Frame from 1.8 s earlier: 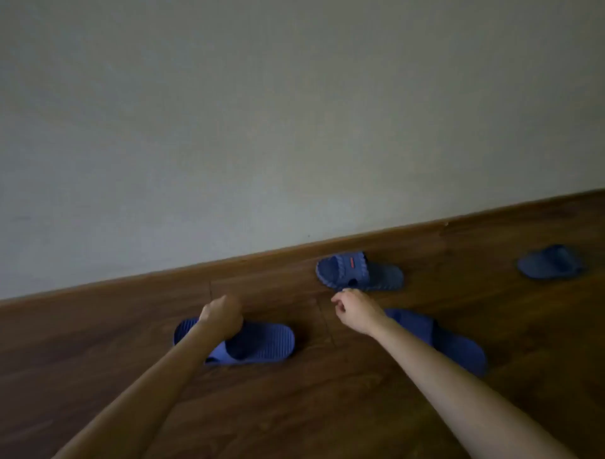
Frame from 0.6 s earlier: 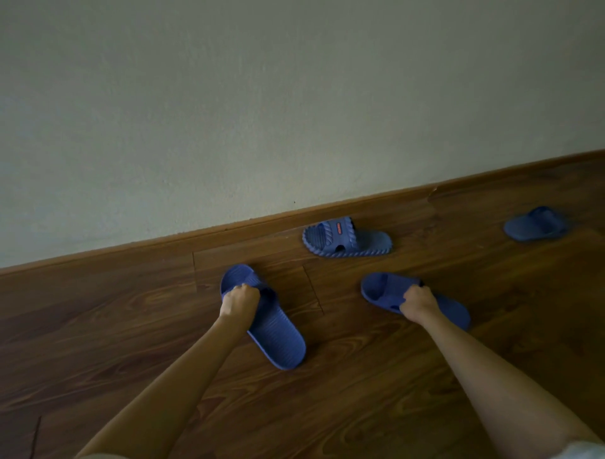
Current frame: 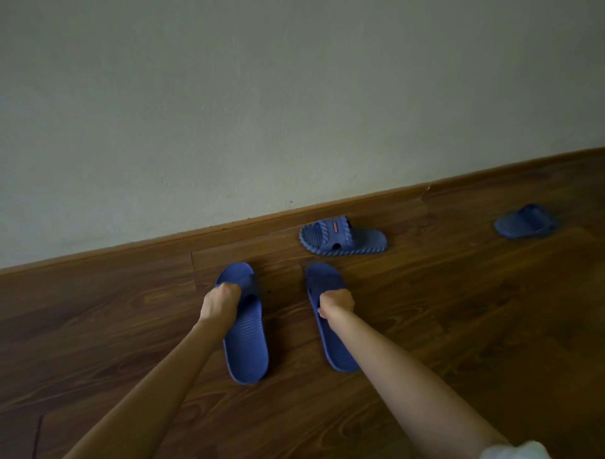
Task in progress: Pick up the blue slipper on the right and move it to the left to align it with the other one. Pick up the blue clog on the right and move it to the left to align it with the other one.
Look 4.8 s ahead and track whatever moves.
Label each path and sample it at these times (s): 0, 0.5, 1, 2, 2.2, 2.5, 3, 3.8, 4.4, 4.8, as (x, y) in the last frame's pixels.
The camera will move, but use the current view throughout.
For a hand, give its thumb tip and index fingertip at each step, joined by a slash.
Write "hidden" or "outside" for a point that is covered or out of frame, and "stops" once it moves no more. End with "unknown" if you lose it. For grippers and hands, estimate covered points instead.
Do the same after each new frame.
blue ribbed slipper: (243, 324) (243, 324) (239, 325) (238, 322) (237, 322) (196, 298) (195, 302) (189, 304) (189, 282) (189, 282)
blue ribbed slipper: (333, 316) (308, 315) (283, 326) (278, 311) (276, 309) (236, 285) (233, 289) (230, 292) (227, 283) (227, 283)
left hand: (227, 297)/(231, 298) (231, 292)/(235, 295) (251, 308)/(249, 321) (264, 301)/(253, 309) (258, 299)/(251, 308) (218, 278)/(210, 286) (214, 281)/(210, 294) (210, 287)/(204, 295) (273, 256)/(270, 267) (322, 234)/(318, 236)
right hand: (322, 297)/(329, 298) (292, 313)/(295, 304) (274, 315)/(273, 311) (285, 301)/(283, 303) (293, 307)/(289, 296) (277, 303)/(273, 291) (279, 301)/(273, 291) (277, 299)/(270, 290) (325, 263)/(316, 254) (382, 239)/(373, 233)

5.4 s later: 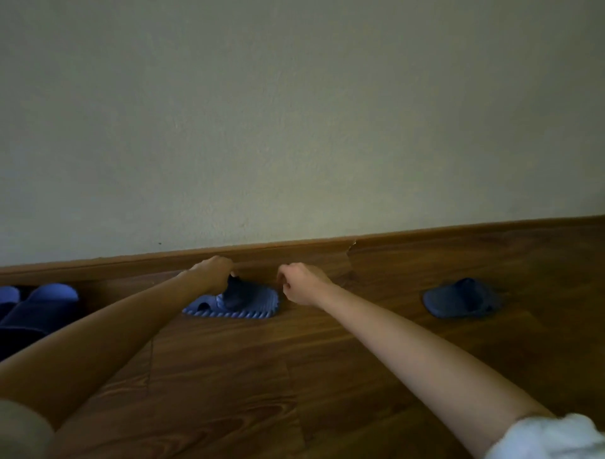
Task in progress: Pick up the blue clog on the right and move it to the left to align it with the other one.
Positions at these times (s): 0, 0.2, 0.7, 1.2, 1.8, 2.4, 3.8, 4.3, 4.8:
blue clog with notched edge: (229, 299) (229, 296) (222, 294) (220, 295) (302, 319) (348, 336) stops
blue clog with notched edge: (461, 299) (461, 299) (461, 299) (461, 299) (461, 299) (461, 299) (429, 316) (404, 347) (382, 347)
left hand: (222, 278)/(227, 277) (230, 288)/(237, 283) (247, 300)/(246, 278) (231, 289)/(214, 271) (312, 311)/(316, 292) (362, 303)/(371, 321) (363, 320)/(362, 316) (344, 314)/(352, 307) (347, 312)/(350, 306)
right hand: (287, 282)/(281, 275) (297, 283)/(288, 275) (342, 308)/(334, 297) (381, 309)/(375, 299) (423, 316)/(417, 306) (453, 329)/(448, 317) (413, 345)/(411, 335) (408, 349)/(414, 336) (372, 341)/(375, 333)

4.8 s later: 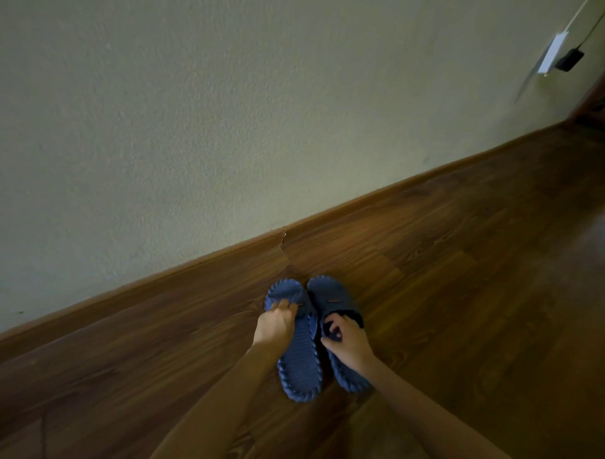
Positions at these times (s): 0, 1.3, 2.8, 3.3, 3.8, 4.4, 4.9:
blue clog with notched edge: (294, 340) (295, 338) (172, 376) (73, 417) (66, 419) (65, 416) (61, 417)
blue clog with notched edge: (339, 333) (333, 328) (218, 354) (115, 386) (110, 389) (118, 384) (124, 382)
left hand: (287, 315)/(290, 307) (298, 322)/(306, 329) (167, 346)/(179, 346) (43, 397)/(59, 393) (55, 385)/(69, 384) (56, 382)/(68, 379) (52, 376)/(75, 396)
right hand: (321, 336)/(324, 326) (312, 320)/(317, 326) (192, 347)/(197, 359) (80, 389)/(97, 397) (85, 362)/(91, 388) (92, 360)/(102, 376) (88, 369)/(104, 387)

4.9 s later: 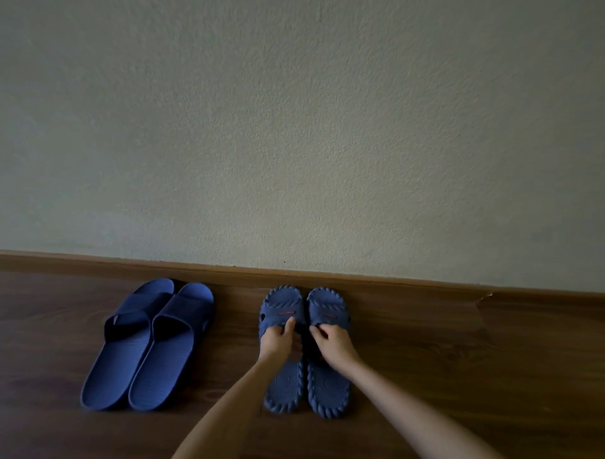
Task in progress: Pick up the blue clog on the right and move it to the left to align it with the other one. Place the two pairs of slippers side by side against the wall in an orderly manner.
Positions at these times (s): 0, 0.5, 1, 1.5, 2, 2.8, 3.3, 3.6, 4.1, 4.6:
blue ribbed slipper: (128, 344) (128, 344) (128, 344) (130, 344) (154, 346) (169, 345) stops
blue ribbed slipper: (172, 345) (172, 345) (172, 345) (167, 346) (188, 343) (197, 344) (200, 335) stops
left hand: (291, 317)/(300, 340) (261, 327)/(267, 329) (160, 310)/(161, 293) (94, 345)/(107, 342) (123, 343)/(128, 342) (139, 337)/(142, 342) (189, 316)/(192, 293) (269, 341)/(265, 324) (260, 347)/(259, 327) (261, 347)/(264, 330)
right hand: (310, 325)/(314, 345) (289, 353)/(286, 337) (213, 344)/(217, 331) (193, 329)/(208, 319) (226, 328)/(229, 316) (239, 328)/(241, 317) (239, 333)/(243, 321) (300, 354)/(308, 347) (302, 330)/(308, 337) (307, 329)/(308, 339)

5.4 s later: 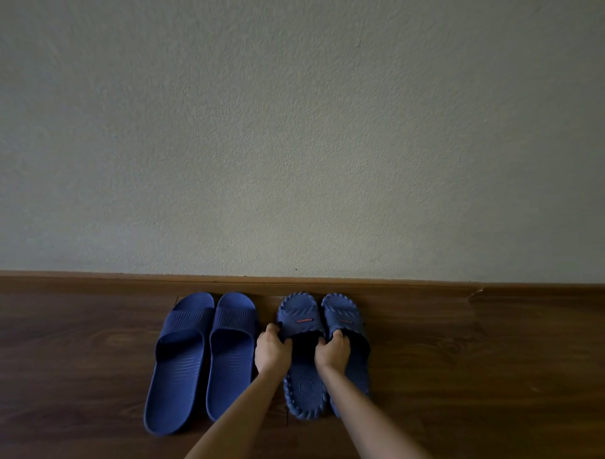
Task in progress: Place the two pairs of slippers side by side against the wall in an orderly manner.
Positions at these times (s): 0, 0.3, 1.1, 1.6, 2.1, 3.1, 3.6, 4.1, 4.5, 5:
blue clog with notched edge: (302, 355) (302, 355) (300, 355) (299, 346) (298, 338) (302, 351) (302, 354) stops

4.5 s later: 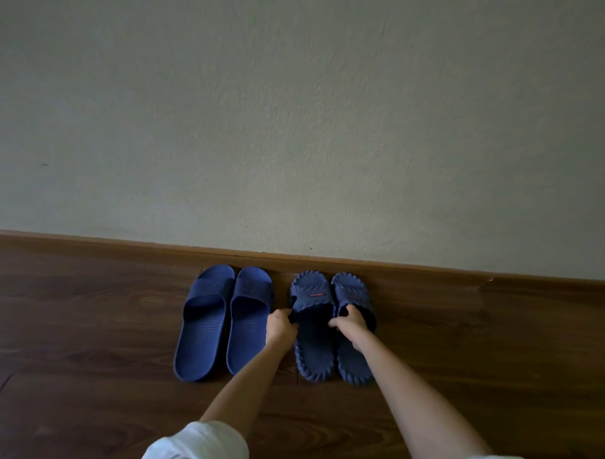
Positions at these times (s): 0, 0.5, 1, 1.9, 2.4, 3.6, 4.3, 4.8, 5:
left hand: (295, 325)/(296, 318) (294, 323)/(294, 318) (297, 322)/(296, 312) (236, 313)/(216, 308) (234, 309)/(232, 309) (239, 308)/(237, 313) (226, 301)/(228, 312) (238, 316)/(230, 315) (234, 320)/(230, 317)
right hand: (330, 324)/(348, 305) (327, 317)/(347, 303) (325, 313)/(346, 302) (330, 312)/(338, 310) (330, 311)/(335, 318) (327, 310)/(339, 308) (326, 320)/(341, 302) stops

